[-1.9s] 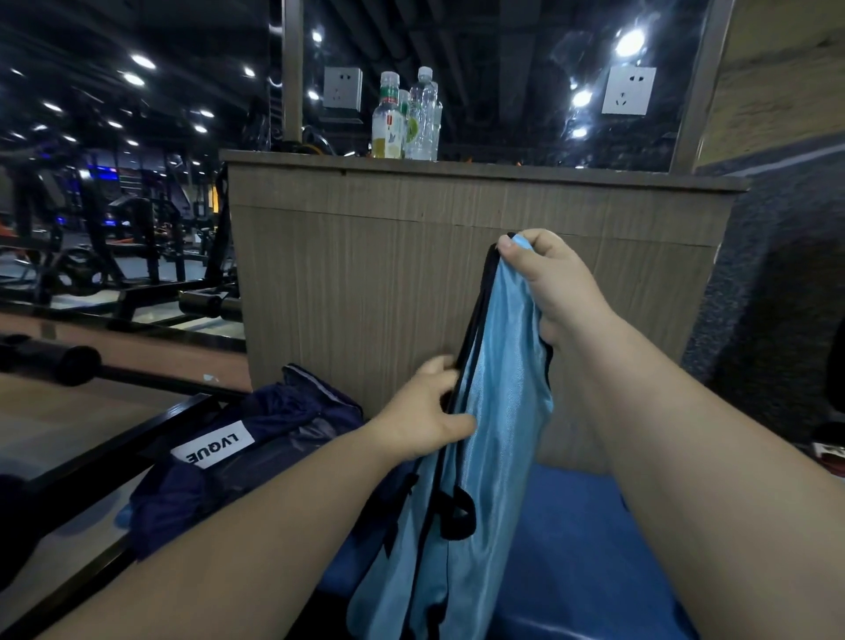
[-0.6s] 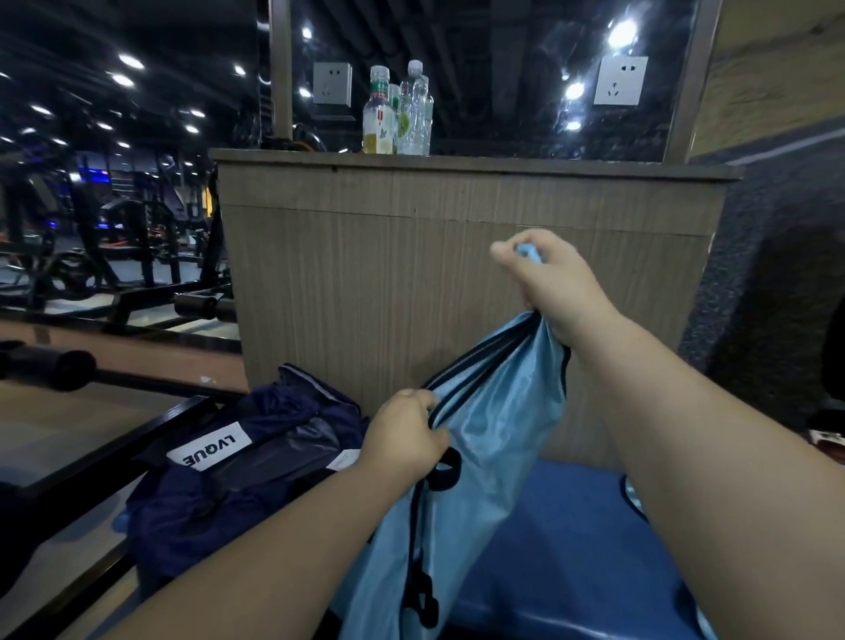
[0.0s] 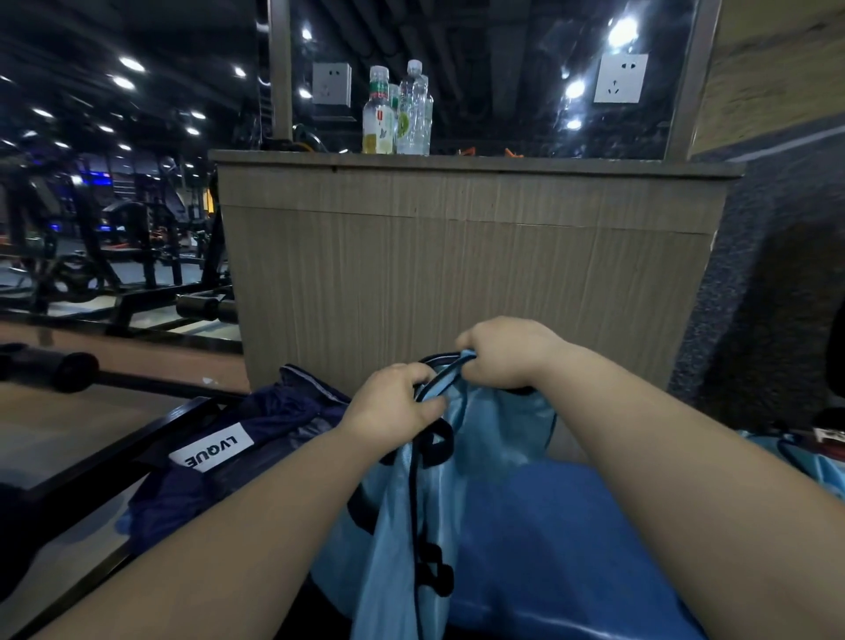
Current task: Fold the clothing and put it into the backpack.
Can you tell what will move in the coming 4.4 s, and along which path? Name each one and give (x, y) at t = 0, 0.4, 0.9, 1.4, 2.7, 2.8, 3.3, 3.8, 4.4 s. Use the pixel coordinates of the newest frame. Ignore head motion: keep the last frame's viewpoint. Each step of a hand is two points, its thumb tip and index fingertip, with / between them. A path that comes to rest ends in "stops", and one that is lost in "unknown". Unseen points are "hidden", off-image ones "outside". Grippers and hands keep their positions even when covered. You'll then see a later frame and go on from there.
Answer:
light blue satin vest with black trim: (429, 468) (439, 477) (434, 481) (431, 485) (453, 482) (451, 481) (435, 476) (428, 477) (438, 485)
left hand: (450, 397)/(442, 397) (441, 376)/(446, 391) (417, 413)/(428, 359) (412, 403)/(442, 371) (488, 470)/(458, 413) (487, 452)/(458, 415) (451, 431)/(447, 410) (420, 434)/(435, 415) (450, 421)/(446, 362)
right hand: (463, 367)/(461, 371) (462, 392)/(465, 366) (459, 393)/(474, 359) (457, 375)/(493, 355) (446, 367)/(463, 367) (447, 364)/(466, 364) (458, 383)/(481, 350) (457, 366)/(501, 356) (445, 412)/(423, 364)

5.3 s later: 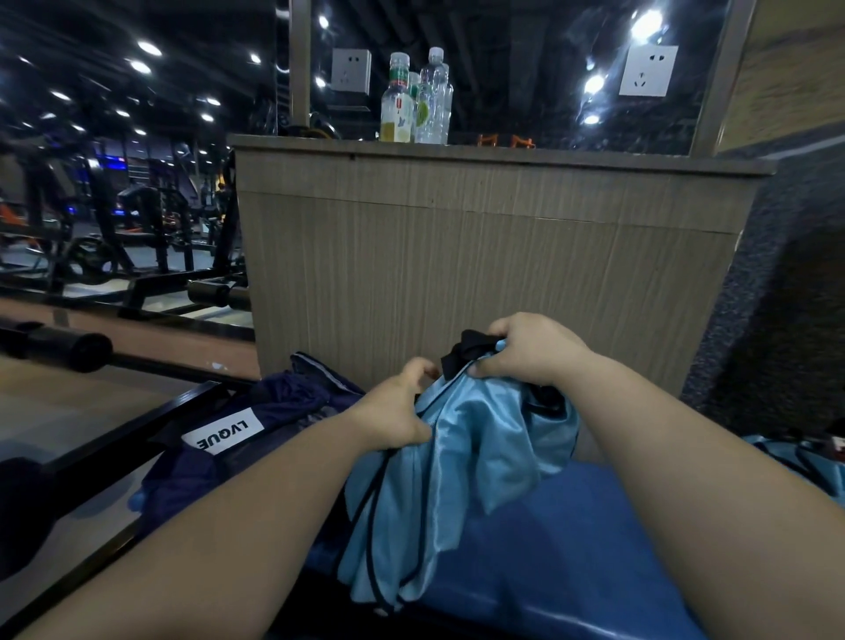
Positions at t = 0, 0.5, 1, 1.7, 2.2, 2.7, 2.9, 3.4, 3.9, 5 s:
light blue satin vest with black trim: (452, 462) (470, 434) (490, 478) (469, 512) (450, 510) (461, 505) (461, 506) (466, 500) (468, 498) (430, 501)
left hand: (433, 431)/(440, 374) (381, 434)/(391, 428) (372, 403)/(381, 401) (388, 415)/(394, 400) (550, 515)/(540, 500) (567, 524)/(554, 484) (584, 543)/(563, 490) (587, 545)/(555, 484) (551, 449)/(554, 474) (485, 462)/(480, 438)
right hand: (465, 370)/(480, 358) (503, 363)/(535, 355) (576, 466)/(586, 433) (584, 447)/(612, 453) (635, 513)/(642, 516) (667, 504)/(668, 501) (651, 499)/(655, 503) (666, 484)/(666, 483) (628, 449)/(622, 446) (558, 502)/(557, 493)

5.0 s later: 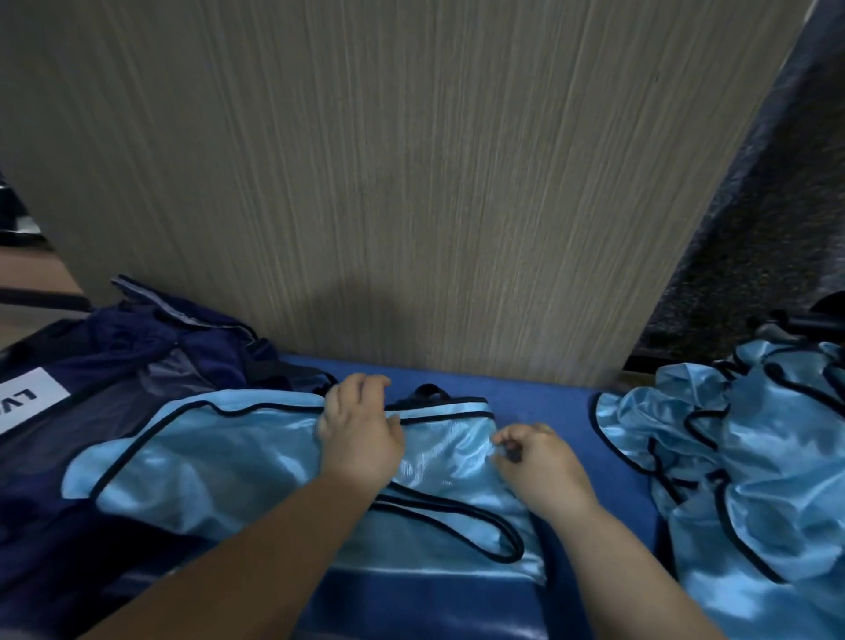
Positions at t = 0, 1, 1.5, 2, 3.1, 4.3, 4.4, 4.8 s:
light blue satin vest with black trim: (310, 475) (318, 477) (329, 472) (481, 478) (410, 477) (403, 482) stops
left hand: (391, 411)/(385, 378) (459, 487)/(440, 422) (470, 481)/(450, 422) (551, 455)/(547, 422) (342, 434)/(358, 415) (286, 488)/(331, 478) (272, 506)/(338, 503) (295, 528)/(341, 513)
right hand: (491, 452)/(491, 438) (481, 447)/(505, 438) (490, 461)/(475, 445) (638, 401)/(621, 385) (428, 449)/(425, 419) (511, 495)/(473, 496) (505, 510)/(462, 506) (492, 566)/(459, 524)

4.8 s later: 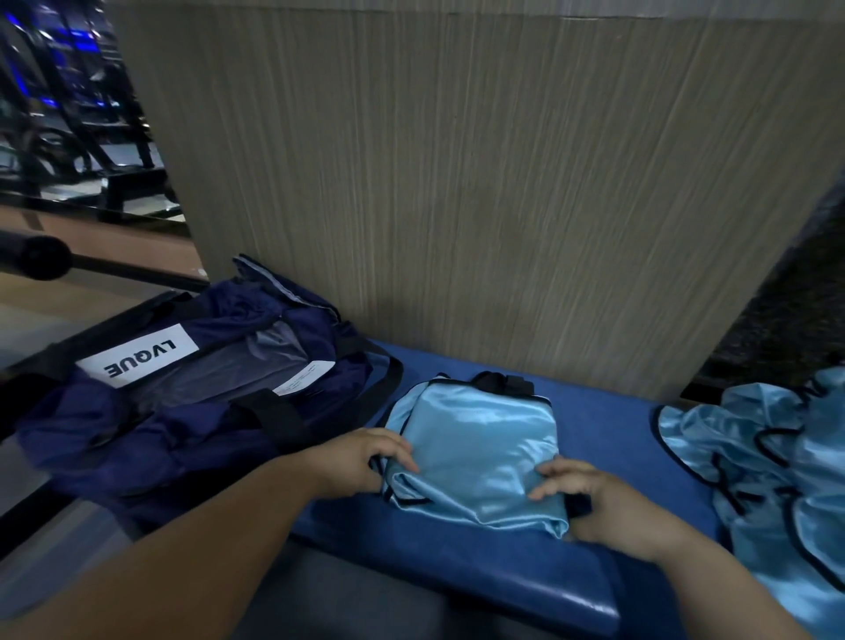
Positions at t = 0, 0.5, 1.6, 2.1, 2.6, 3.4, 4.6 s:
light blue satin vest with black trim: (475, 453) (476, 438) (500, 451) (501, 451) (503, 438) (509, 454) (444, 398)
left hand: (379, 481)/(424, 471) (410, 446)/(419, 451) (437, 446)/(416, 431) (449, 494)/(456, 452) (440, 441)/(441, 428) (462, 407)/(457, 389) (449, 374)/(413, 393)
right hand: (553, 542)/(527, 498) (562, 471)/(551, 477) (566, 468)/(576, 470) (563, 493)/(559, 491) (569, 493)/(554, 472) (573, 447)/(589, 464) (486, 390)/(497, 377)

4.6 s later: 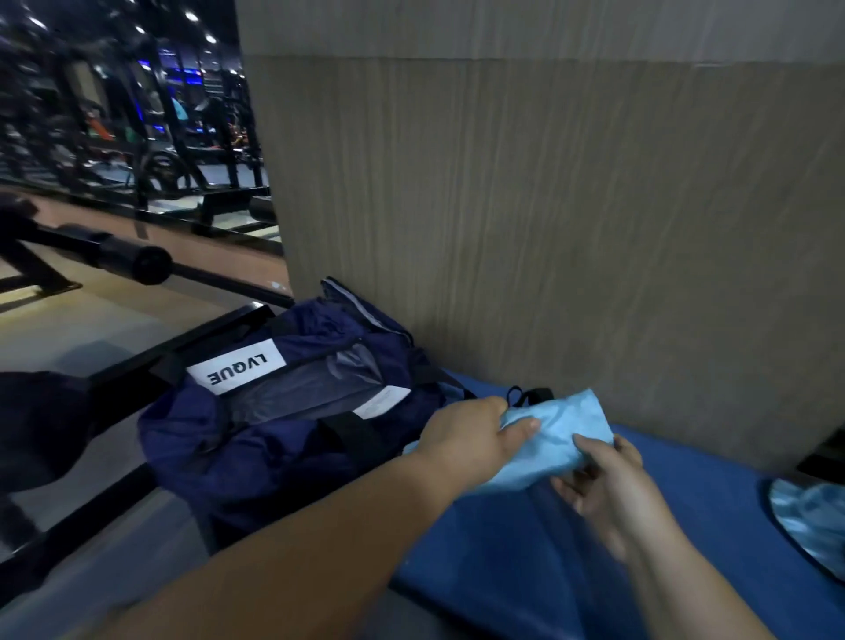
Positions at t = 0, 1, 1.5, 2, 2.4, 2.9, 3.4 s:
light blue satin vest with black trim: (528, 442) (339, 402) (344, 398) (325, 389) stops
left hand: (536, 417)/(496, 433) (311, 392)/(324, 358) (337, 395)/(337, 379) (462, 380)/(466, 386) (739, 489)/(727, 496) outside outside
right hand: (571, 436)/(579, 423) (346, 382)/(351, 355) (354, 379)/(358, 377) (472, 389)/(450, 394) (744, 511)/(710, 501) outside outside

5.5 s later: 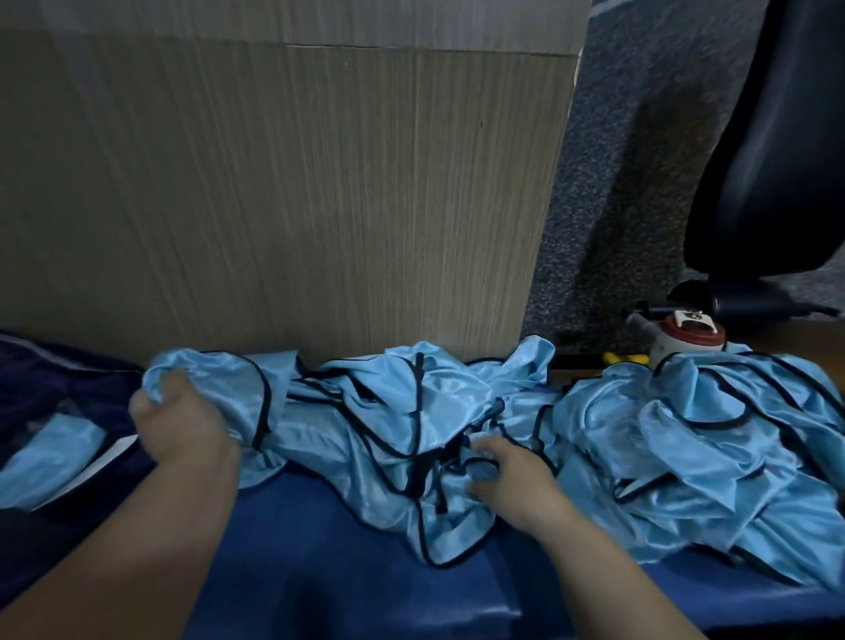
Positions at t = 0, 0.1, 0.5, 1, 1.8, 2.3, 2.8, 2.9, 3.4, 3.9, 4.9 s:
light blue satin vest with black trim: hidden (327, 415) (346, 428) (343, 422) (330, 430) (308, 428) (326, 437) (330, 438) (333, 447) (305, 455) (338, 496)
light blue satin vest with black trim: (456, 482) (449, 494) (451, 494) (522, 440) (481, 488) (539, 451) (596, 413) (565, 419) (527, 413) stops
right hand: (463, 479)/(466, 443) (451, 493)/(442, 472) (469, 504)/(446, 484) (620, 370)/(600, 361) (450, 506)/(461, 485) unknown

